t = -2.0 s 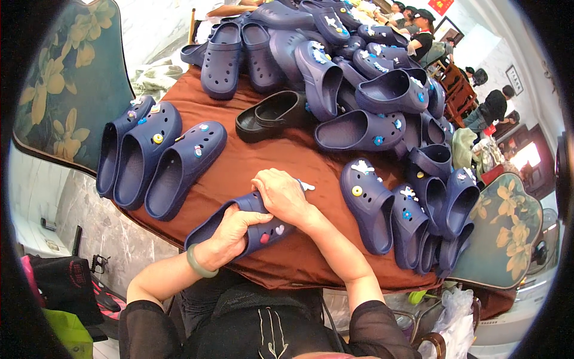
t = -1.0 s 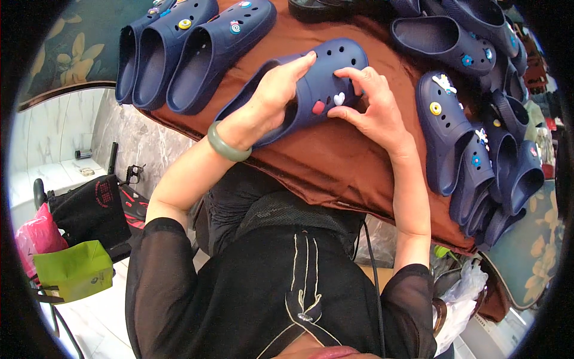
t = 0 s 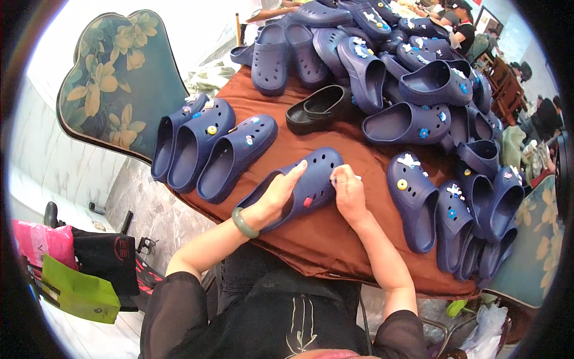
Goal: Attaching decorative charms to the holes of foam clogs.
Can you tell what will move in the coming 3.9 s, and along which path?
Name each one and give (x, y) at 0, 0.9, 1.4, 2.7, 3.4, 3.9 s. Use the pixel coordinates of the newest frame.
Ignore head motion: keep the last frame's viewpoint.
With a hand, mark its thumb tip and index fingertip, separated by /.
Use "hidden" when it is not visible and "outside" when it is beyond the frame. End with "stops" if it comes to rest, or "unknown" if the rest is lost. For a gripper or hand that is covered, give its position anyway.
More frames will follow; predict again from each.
small red charm: (308, 202) (310, 199) hidden (299, 193) (307, 199) hidden
left hand: (302, 165)/(317, 172) (306, 195)/(307, 202) (303, 193)/(291, 205) (293, 182)/(298, 182) (300, 184)/(303, 178) (301, 183)/(303, 179)
right hand: (338, 169)/(335, 177) (301, 211)/(319, 195) (307, 197)/(315, 198) (301, 200)/(304, 186) (305, 203)/(310, 196) (303, 198)/(310, 193)

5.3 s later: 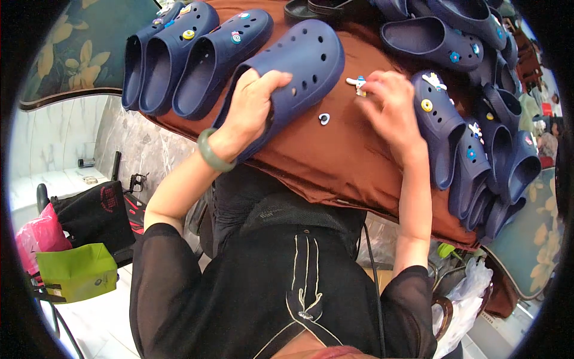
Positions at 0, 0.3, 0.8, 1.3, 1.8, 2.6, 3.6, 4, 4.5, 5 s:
navy foam clog: (283, 83) (272, 93) (281, 108) (280, 112) (286, 114) (281, 111) (288, 111) (288, 109) (287, 113) (281, 94)
white cartoon dog charm: (357, 84) (357, 84) (357, 84) (362, 85) (341, 71) (329, 80) (336, 85) (333, 84) (337, 86) (321, 51)
left hand: (290, 79)/(299, 76) (279, 98)/(293, 85) (299, 123)/(310, 102) (307, 113)/(322, 100) (305, 88)/(323, 83) (302, 116)/(317, 106) (293, 93)/(325, 82) (297, 96)/(327, 84) (298, 101)/(326, 88) (281, 74)/(304, 68)
right hand: (363, 102)/(366, 88) (343, 120)/(334, 108) (360, 92)/(367, 78) (369, 87)/(369, 81) (351, 77)/(346, 63) (328, 93)/(333, 79) (331, 79)/(328, 58) (324, 77)/(325, 61) (332, 88)/(326, 65) (393, 73)/(393, 70)

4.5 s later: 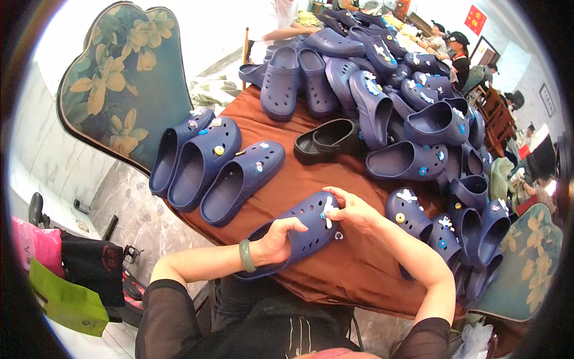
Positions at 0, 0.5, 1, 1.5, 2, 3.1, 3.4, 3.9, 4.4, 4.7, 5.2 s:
navy foam clog: (291, 233) (289, 219) (300, 227) (290, 231) (289, 234) (291, 230) (291, 231) (289, 214) (289, 216) (285, 215) (286, 212)
white cartoon dog charm: (328, 212) (319, 187) (338, 211) (337, 218) hidden hidden hidden (326, 187) (327, 189) (326, 190) (330, 185)
blue flower charm: (361, 198) (361, 198) (360, 201) (319, 206) (309, 210) (308, 204) (306, 206) (299, 190) (299, 193) (297, 194) (299, 189)
white heart charm: (339, 236) (339, 236) (339, 236) (339, 236) (339, 236) (339, 236) (339, 236) (339, 236) (341, 232) (336, 222) (311, 217)
left hand: (301, 226)/(321, 214) (290, 205)/(305, 199) (308, 227)/(321, 216) (313, 228)/(322, 210) (310, 235)/(320, 212) (313, 227)/(318, 212) (311, 229)/(315, 213) (305, 199)/(310, 194) (302, 194)/(312, 191) (308, 223)/(317, 213) (302, 214)/(309, 221)
right hand: (325, 214)/(320, 193) (371, 196)/(371, 193) (363, 203)/(362, 195) (330, 210)/(328, 202) (320, 221)/(316, 210) (317, 211)/(315, 202) (313, 220)/(312, 207) (358, 228)/(359, 219) (340, 236)/(342, 228) (336, 224)/(336, 216) (317, 222)/(316, 216)

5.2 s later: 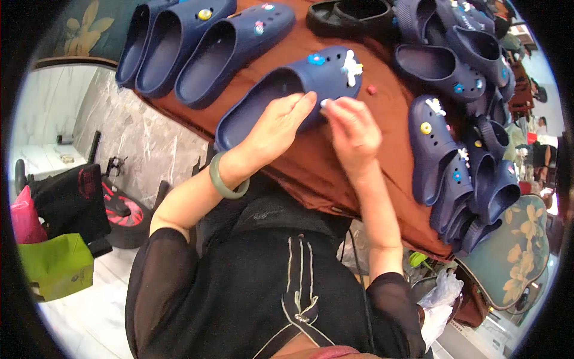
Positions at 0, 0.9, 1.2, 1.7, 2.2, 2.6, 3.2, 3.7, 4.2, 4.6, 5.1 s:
navy foam clog: (287, 95) (287, 99) (286, 99) (284, 103) (284, 101) (285, 102) (283, 103) (275, 96) (132, 3) (137, 1) outside
white cartoon dog charm: (352, 68) (346, 69) (347, 72) (348, 72) (347, 72) (348, 74) (346, 74) (348, 57) outside outside hidden
blue flower charm: (316, 60) (310, 62) (312, 64) (313, 63) (312, 63) (313, 65) (314, 66) (302, 50) outside outside outside
white heart charm: (325, 104) (317, 106) (320, 109) (320, 110) (320, 110) (321, 111) (319, 113) (304, 100) outside hidden hidden
small red charm: (371, 90) (371, 90) (359, 95) (337, 105) (334, 107) (331, 105) (335, 105) (327, 95) outside stops
left hand: (311, 99)/(317, 110) (310, 112)/(313, 109) (310, 112)/(315, 109) (311, 112)/(316, 107) (314, 113)/(303, 119) (316, 115)/(301, 125) (319, 118)/(309, 116) (308, 104)/(317, 86) outside (136, 10)/(123, 4) (121, 27)/(119, 6)
right hand: (326, 113)/(329, 104) (316, 134)/(319, 113) (367, 94)/(370, 85) (335, 113)/(341, 100) (335, 132)/(334, 108) (335, 130)/(331, 103) (337, 124)/(336, 104) (358, 117)/(355, 105) (345, 121)/(342, 112) (341, 124)/(339, 116) (337, 124)/(335, 116)

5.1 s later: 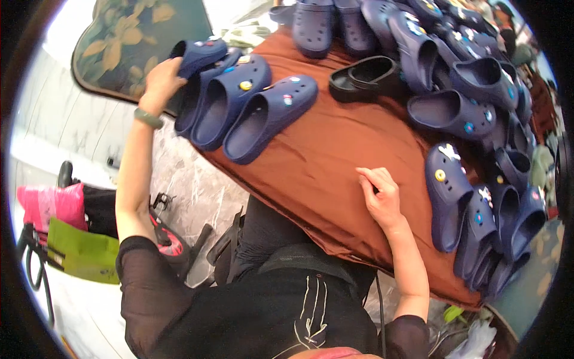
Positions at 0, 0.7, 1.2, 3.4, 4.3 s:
navy foam clog: (448, 195) (448, 195) (426, 191) (318, 238) (304, 245)
white cartoon dog charm: (449, 153) (449, 153) (456, 162) (364, 238) hidden
round yellow charm: (440, 176) (440, 176) (434, 159) (335, 219) (325, 222)
left hand: (184, 80)/(180, 61) (394, 161)/(399, 147) (422, 175)/(429, 158) (336, 240)/(353, 231) (323, 254)/(338, 235)
right hand: (363, 178)/(361, 171) (331, 217)/(337, 212) (324, 241)/(328, 233) (355, 240)/(365, 211) (363, 211)/(363, 209)

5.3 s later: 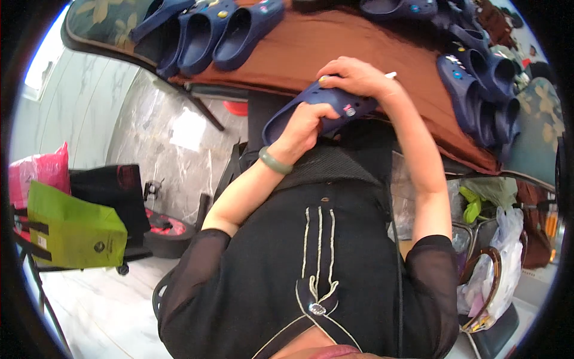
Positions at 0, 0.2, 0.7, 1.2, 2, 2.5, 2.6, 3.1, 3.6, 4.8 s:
navy foam clog: (321, 109) (310, 113) (306, 116) (300, 106) (313, 98) (318, 97) (318, 96) (320, 89) (318, 91) (322, 79)
round yellow charm: (323, 80) (323, 81) (324, 83) (330, 76) (336, 74) (340, 73) (340, 71) (347, 66) hidden (394, 62)
left hand: (334, 114)/(339, 97) (322, 115)/(329, 98) (325, 116)/(332, 103) (327, 104)/(333, 96) (326, 88)/(330, 80) (333, 86)/(340, 77) (334, 84)/(341, 76) (336, 74)/(343, 71) (334, 75)/(339, 70) (331, 67)/(338, 61)
right hand: (322, 83)/(320, 76) (315, 85)/(319, 80) (321, 87)/(324, 83) (328, 81)/(331, 74) (333, 76)/(332, 71) (346, 80)/(334, 68) (344, 75)/(339, 67) (348, 70)/(343, 65) (342, 68)/(349, 64) (395, 62)/(392, 59)

